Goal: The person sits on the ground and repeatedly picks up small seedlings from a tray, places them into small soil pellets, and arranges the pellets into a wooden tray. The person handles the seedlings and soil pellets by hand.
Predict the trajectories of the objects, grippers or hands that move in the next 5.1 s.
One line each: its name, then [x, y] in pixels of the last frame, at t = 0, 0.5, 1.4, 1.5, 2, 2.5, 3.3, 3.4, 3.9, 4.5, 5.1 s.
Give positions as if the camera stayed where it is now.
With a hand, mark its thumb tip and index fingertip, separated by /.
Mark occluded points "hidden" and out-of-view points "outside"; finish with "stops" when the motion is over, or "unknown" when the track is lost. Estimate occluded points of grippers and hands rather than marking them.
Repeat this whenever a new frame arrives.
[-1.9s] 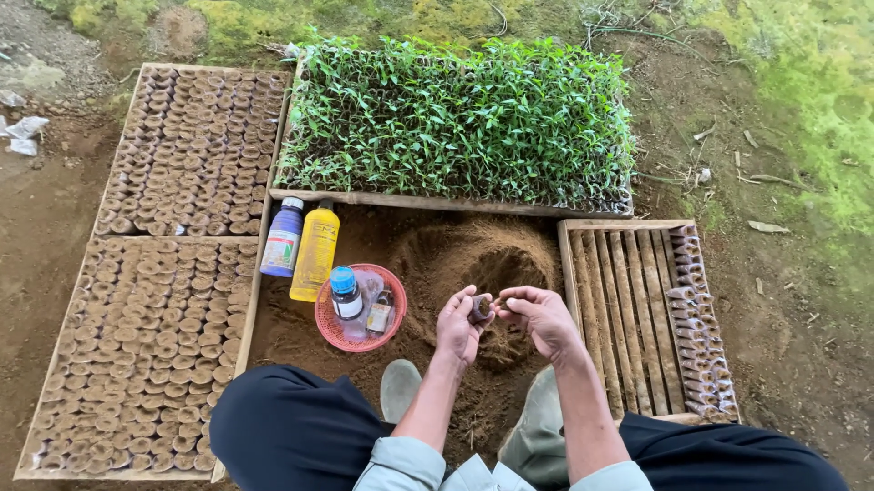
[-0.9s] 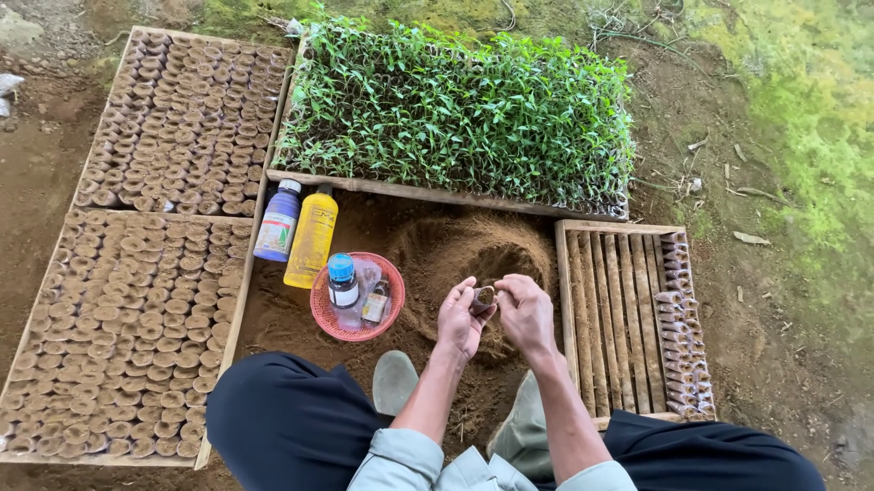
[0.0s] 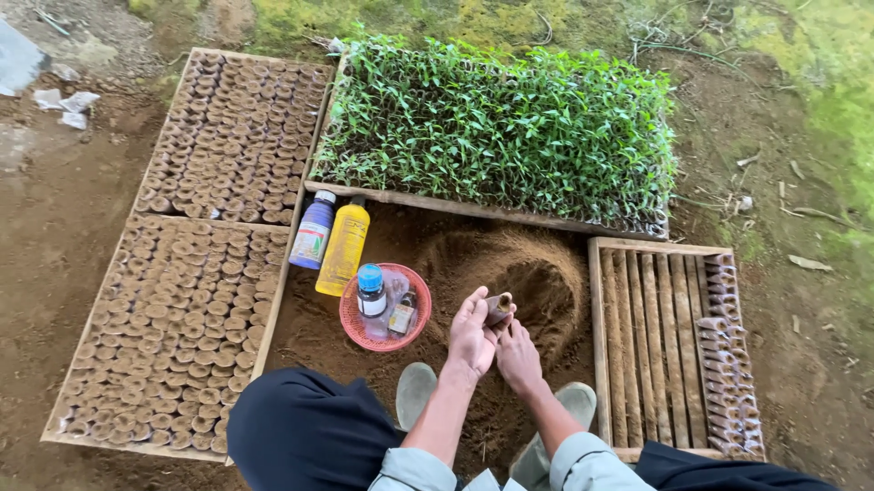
small soil-filled plastic tube: [498, 308] [499, 307] [502, 313] [501, 311] [502, 312] [497, 311] [493, 307] [493, 308] [496, 312] [506, 311] [521, 316]
left hand: [479, 301]/[483, 290] [482, 298]/[492, 291] [487, 299]/[498, 291] [488, 299]/[499, 291] [485, 299]/[492, 291] [478, 297]/[490, 293] [474, 296]/[488, 290] [474, 296]/[488, 290] [479, 298]/[492, 291] [480, 298]/[498, 293] [506, 301]/[523, 301]
right hand: [497, 346]/[499, 330] [527, 327]/[530, 319] [516, 306]/[520, 293] [507, 307]/[513, 297] [498, 310]/[501, 307] [523, 301]/[522, 301] [521, 323]/[523, 317] [522, 311]/[522, 304] [512, 300]/[509, 293] [506, 303]/[509, 294] [537, 309]/[539, 303]

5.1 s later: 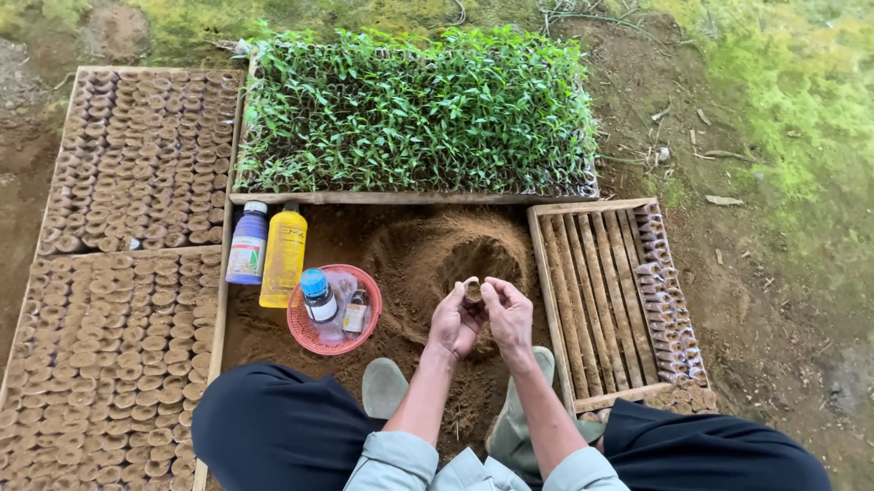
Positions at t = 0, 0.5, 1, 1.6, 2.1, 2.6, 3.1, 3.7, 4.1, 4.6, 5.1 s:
small soil-filled plastic tube: [472, 293] [487, 296] [491, 303] [512, 324] [596, 292] [600, 279] [590, 284] [602, 275] [613, 260] stops
left hand: [456, 281]/[473, 278] [482, 282]/[495, 281] [484, 287]/[500, 290] [528, 297]/[534, 307] [588, 289]/[580, 296] [596, 298]/[586, 295] [604, 312]/[592, 302] [550, 307]/[553, 304] [454, 312]/[451, 309] [401, 311]/[397, 309] [320, 340]/[315, 334]
right hand: [486, 285]/[487, 277] [491, 292]/[495, 279] [517, 291]/[515, 285] [544, 309]/[537, 305] [627, 282]/[625, 276] [630, 266]/[626, 262] [621, 271]/[618, 269] [625, 267]/[621, 269] [464, 294]/[465, 292] [413, 309]/[431, 326] [327, 301]/[328, 301]

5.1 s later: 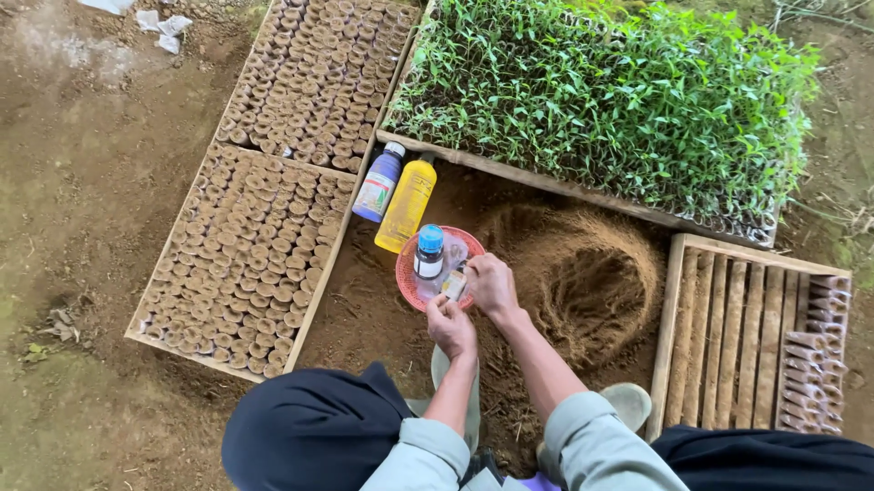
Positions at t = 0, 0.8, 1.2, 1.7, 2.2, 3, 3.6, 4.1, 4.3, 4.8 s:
small clear plastic sleeve: hidden hidden [446, 272] [449, 278] [478, 260] [525, 283] [562, 303] [588, 306] [578, 312] [569, 307]
left hand: [448, 304]/[445, 296] [433, 300]/[431, 294] [441, 279]/[440, 274] [427, 282]/[424, 283] [469, 262]/[473, 262] [504, 266]/[512, 285] [543, 278]/[547, 296] [572, 297]/[569, 299] [570, 291]/[571, 301] [559, 295]/[559, 296]
right hand: [467, 270]/[466, 269] [455, 258]/[452, 257] [457, 271]/[453, 274] [464, 267]/[463, 266] [487, 268]/[483, 270] [542, 291]/[539, 282] [573, 304]/[573, 297] [601, 306]/[596, 305] [591, 308]/[587, 308] [575, 318]/[580, 307]

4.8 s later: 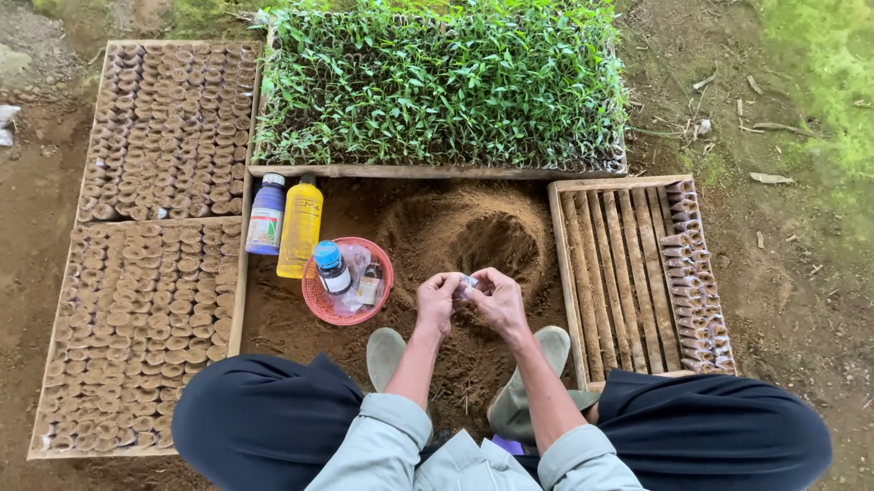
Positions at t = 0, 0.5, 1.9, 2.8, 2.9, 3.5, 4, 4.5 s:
small clear plastic sleeve: [466, 284] [457, 288] [455, 278] [456, 273] [456, 274] [457, 267] [463, 265] [464, 264]
left hand: [457, 276]/[459, 276] [461, 281]/[458, 283] [442, 268]/[444, 274] [445, 265]/[448, 270] [443, 266]/[446, 271] [446, 261]/[450, 267] stops
right hand: [470, 292]/[472, 281] [455, 282]/[464, 285] [481, 273]/[479, 263] [476, 268]/[461, 258] [481, 259]/[475, 245] [461, 280]/[460, 259] [498, 266]/[495, 264] [484, 264]/[476, 255]

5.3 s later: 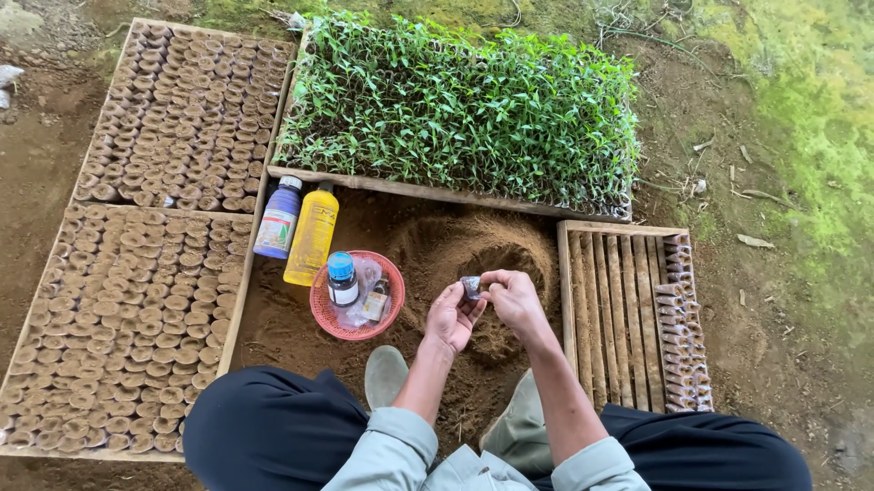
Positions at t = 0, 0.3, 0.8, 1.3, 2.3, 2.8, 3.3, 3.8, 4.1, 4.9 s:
small clear plastic sleeve: [470, 288] [472, 288] [471, 295] [474, 292] [479, 300] [480, 292] [475, 306] stops
left hand: [457, 283]/[461, 287] [458, 284]/[462, 288] [459, 286]/[463, 290] [459, 283]/[464, 288] [467, 288]/[472, 289] [477, 297]/[473, 283] [468, 294]/[478, 288] [462, 293]/[464, 281] [462, 295]/[460, 283] [456, 289]/[467, 286]
right hand: [497, 290]/[482, 277] [492, 286]/[484, 270] [483, 286]/[482, 284] [481, 297]/[480, 282] [479, 296]/[477, 292] [484, 298]/[488, 290] [480, 304]/[478, 293] [486, 310]/[489, 299] [486, 305]/[489, 296] [488, 298]/[490, 291]

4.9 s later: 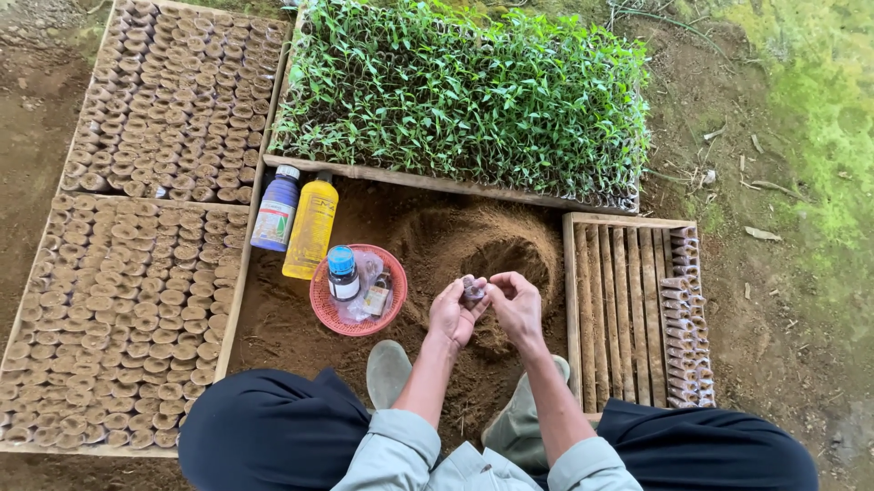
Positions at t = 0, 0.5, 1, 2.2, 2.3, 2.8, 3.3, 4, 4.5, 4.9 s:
small clear plastic sleeve: [472, 291] [469, 293] [467, 289] [467, 290] [467, 290] [465, 290] [466, 290] [457, 281] [466, 282] [471, 283]
left hand: [456, 279]/[467, 276] [453, 277]/[464, 275] [451, 279]/[466, 275] [458, 280]/[466, 272] [457, 280]/[467, 272] [450, 277]/[465, 271] [452, 280]/[463, 271] [431, 271]/[455, 266] [445, 270]/[460, 264] [454, 273]/[464, 265]
right hand: [490, 289]/[492, 282] [473, 295]/[476, 296] [469, 302]/[470, 270] [482, 282]/[482, 283] [479, 292]/[480, 288] [479, 296]/[473, 283] [472, 297]/[473, 279] [467, 305]/[468, 295] [503, 284]/[502, 283] [492, 279]/[488, 270]

